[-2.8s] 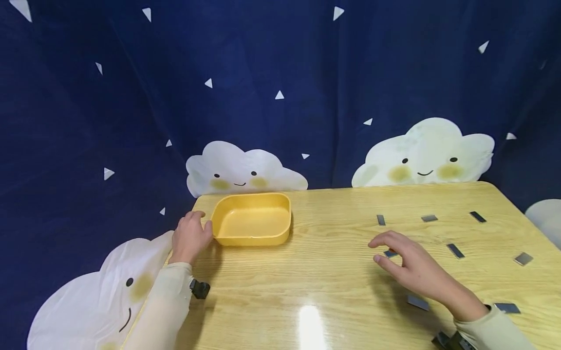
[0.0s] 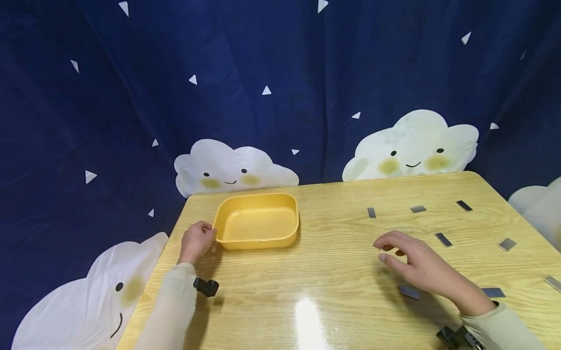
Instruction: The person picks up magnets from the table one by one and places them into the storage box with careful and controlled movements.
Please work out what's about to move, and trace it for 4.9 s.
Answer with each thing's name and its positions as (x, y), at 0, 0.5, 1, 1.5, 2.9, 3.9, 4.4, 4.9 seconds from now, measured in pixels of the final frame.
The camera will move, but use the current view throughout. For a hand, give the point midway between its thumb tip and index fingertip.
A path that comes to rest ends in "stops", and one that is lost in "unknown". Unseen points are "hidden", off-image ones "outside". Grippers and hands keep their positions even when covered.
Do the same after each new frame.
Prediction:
yellow plastic storage box: (256, 221) (264, 222) (268, 223) (277, 224) (303, 226) (319, 245) stops
left hand: (216, 230) (225, 234) (229, 234) (237, 236) (261, 238) (273, 262) (271, 238) (275, 238)
right hand: (377, 251) (377, 250) (379, 248) (381, 248) (394, 247) stops

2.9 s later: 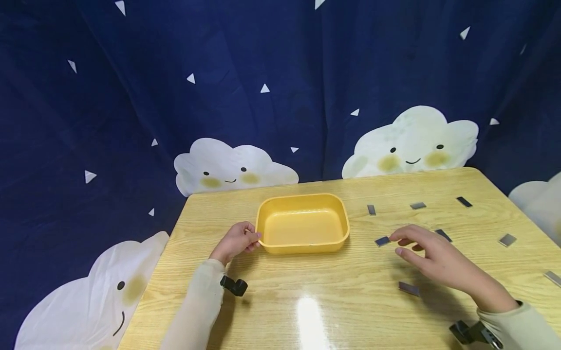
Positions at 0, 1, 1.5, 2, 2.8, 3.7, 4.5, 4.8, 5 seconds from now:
yellow plastic storage box: (302, 224) (318, 242) stops
left hand: (261, 236) (273, 259) (271, 236) stops
right hand: (393, 244) (391, 245) (389, 244) (390, 244) (393, 241) (395, 226) (387, 211) (382, 209) (379, 206)

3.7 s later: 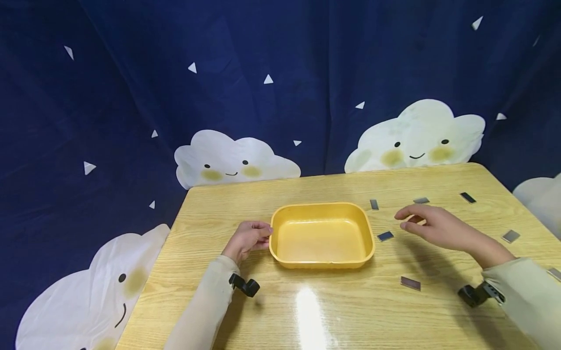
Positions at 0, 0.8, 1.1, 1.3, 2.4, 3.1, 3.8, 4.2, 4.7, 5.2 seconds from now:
small gray rectangular magnet: (374, 204) (374, 204) (374, 204) (374, 204) (373, 201) (378, 205) (379, 205) (381, 205) (382, 204) (385, 197)
right hand: (399, 222) (391, 207) (386, 204) (382, 202) (374, 205) (382, 209) (384, 210) (382, 210) (382, 207) (383, 200)

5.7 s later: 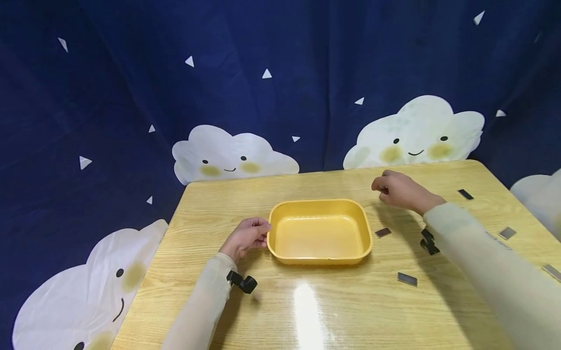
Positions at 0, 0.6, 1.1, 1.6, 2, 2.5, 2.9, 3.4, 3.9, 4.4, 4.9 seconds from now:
small gray rectangular magnet: (382, 190) (374, 184) (355, 186) (337, 194) (327, 194) (307, 195) (301, 203) (299, 206) (295, 210) (287, 217) (286, 221)
right hand: (380, 192) (370, 186) (349, 188) (334, 196) (327, 197) (311, 197) (303, 204) (301, 208) (299, 214) (292, 219) (291, 222)

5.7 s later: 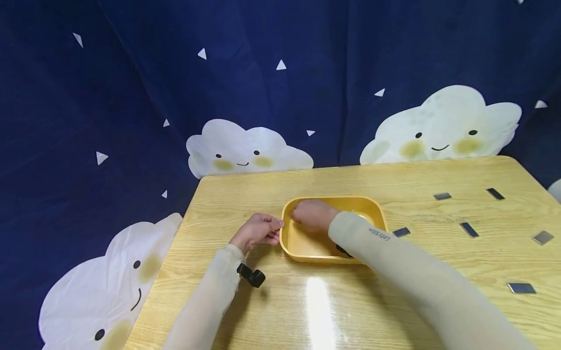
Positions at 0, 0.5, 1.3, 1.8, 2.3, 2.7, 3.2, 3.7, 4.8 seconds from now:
right hand: (303, 221) (304, 221) (326, 213) (335, 211) (358, 207) (390, 203) (428, 193) (459, 189) (454, 197)

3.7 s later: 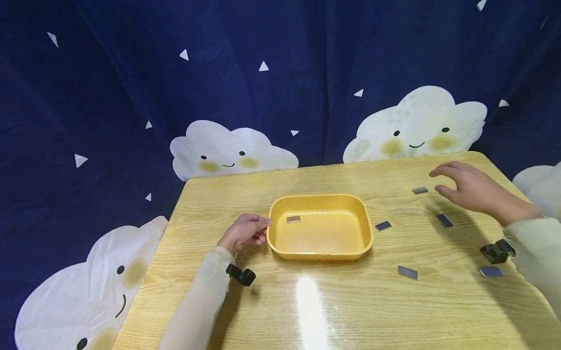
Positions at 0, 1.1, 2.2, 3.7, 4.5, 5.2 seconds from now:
right hand: (433, 183) (430, 191) (420, 194) (426, 197) (419, 186) (417, 186)

